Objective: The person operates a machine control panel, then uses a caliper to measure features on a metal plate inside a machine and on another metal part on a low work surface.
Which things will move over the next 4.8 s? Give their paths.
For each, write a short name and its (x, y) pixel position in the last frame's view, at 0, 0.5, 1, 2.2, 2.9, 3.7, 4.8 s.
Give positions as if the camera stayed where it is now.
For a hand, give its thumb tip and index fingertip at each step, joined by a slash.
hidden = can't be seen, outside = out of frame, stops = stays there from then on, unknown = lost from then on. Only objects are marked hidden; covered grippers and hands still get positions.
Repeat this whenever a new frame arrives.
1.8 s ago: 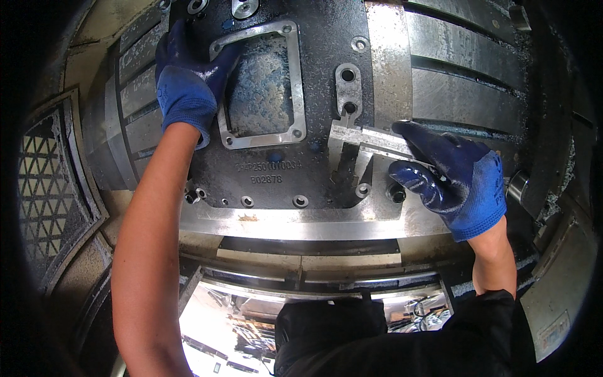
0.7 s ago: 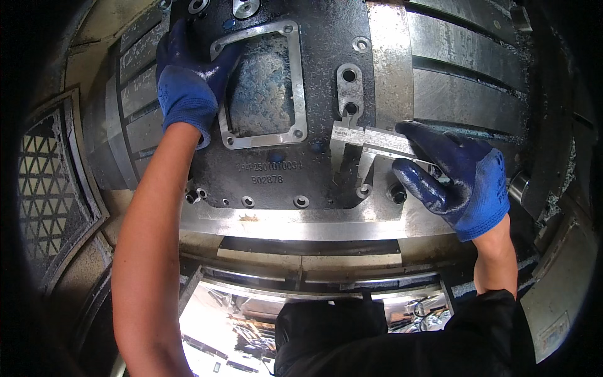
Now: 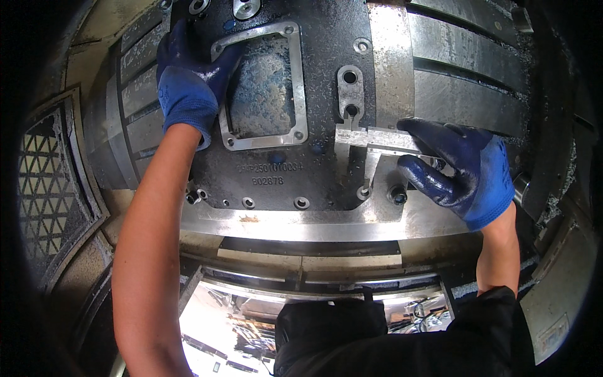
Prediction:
steel vernier caliper: (396, 142) (396, 142) (396, 141) (366, 39) (437, 18) (394, 142) (396, 140)
right hand: (411, 165)/(408, 123) (412, 164)/(407, 122) (414, 162)/(407, 121) (379, 75)/(401, 24) (416, 35)/outside (411, 172)/(405, 121) (410, 164)/(406, 123)

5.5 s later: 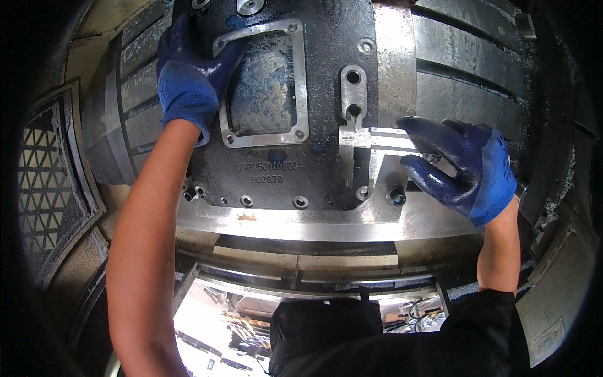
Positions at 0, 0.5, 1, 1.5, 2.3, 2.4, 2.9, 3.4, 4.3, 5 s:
steel vernier caliper: (398, 141) (397, 141) (396, 142) (389, 146) (384, 148) (384, 148) (385, 149) (384, 150) (433, 105) (434, 122)
right hand: (415, 164)/(408, 121) (411, 162)/(407, 124) (413, 164)/(407, 124) (411, 166)/(402, 121) (408, 168)/(396, 124) (408, 168)/(396, 124) (406, 168)/(397, 124) (405, 170)/(397, 125) (444, 141)/(430, 114) unknown

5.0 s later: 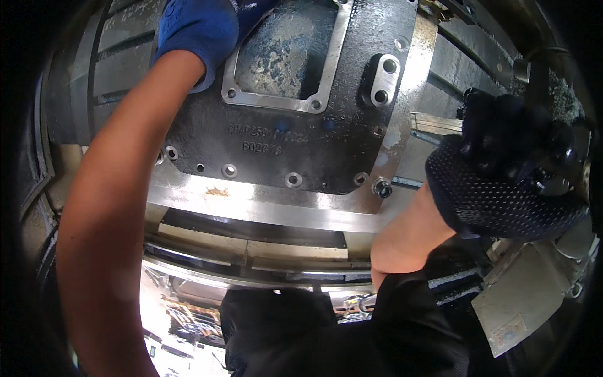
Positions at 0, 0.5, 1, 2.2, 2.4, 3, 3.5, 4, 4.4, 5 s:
steel vernier caliper: (452, 126) (522, 165) (538, 167) (546, 165) (545, 162) (547, 158) (548, 157) (547, 155) (548, 176) (330, 212)
right hand: (570, 212)/(554, 128) (550, 227)/(514, 126) (530, 175)/(518, 128) (503, 117)/(506, 112) (523, 168)/(521, 125) (524, 155)/(522, 120) (525, 150)/(524, 121) (525, 146)/(526, 123) (492, 141)/(519, 152) (336, 230)/(351, 202)

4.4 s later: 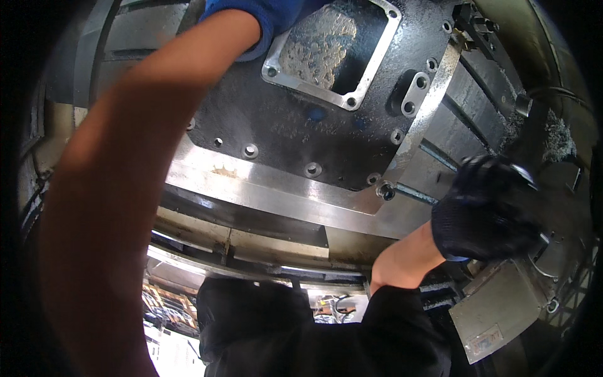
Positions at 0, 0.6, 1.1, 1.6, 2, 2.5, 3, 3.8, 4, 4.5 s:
steel vernier caliper: (539, 203) (344, 206) (348, 208) (348, 206) (286, 264) (230, 287) (253, 283) (468, 158) (442, 134) (437, 125)
right hand: (498, 168)/(519, 180) (346, 224)/(365, 199) (348, 226)/(368, 200) (349, 224)/(368, 200) (298, 274)/(294, 255) (240, 298)/(232, 273) (262, 292)/(256, 280) (462, 182)/(449, 164) (437, 158)/(454, 127) (442, 146)/(451, 118)

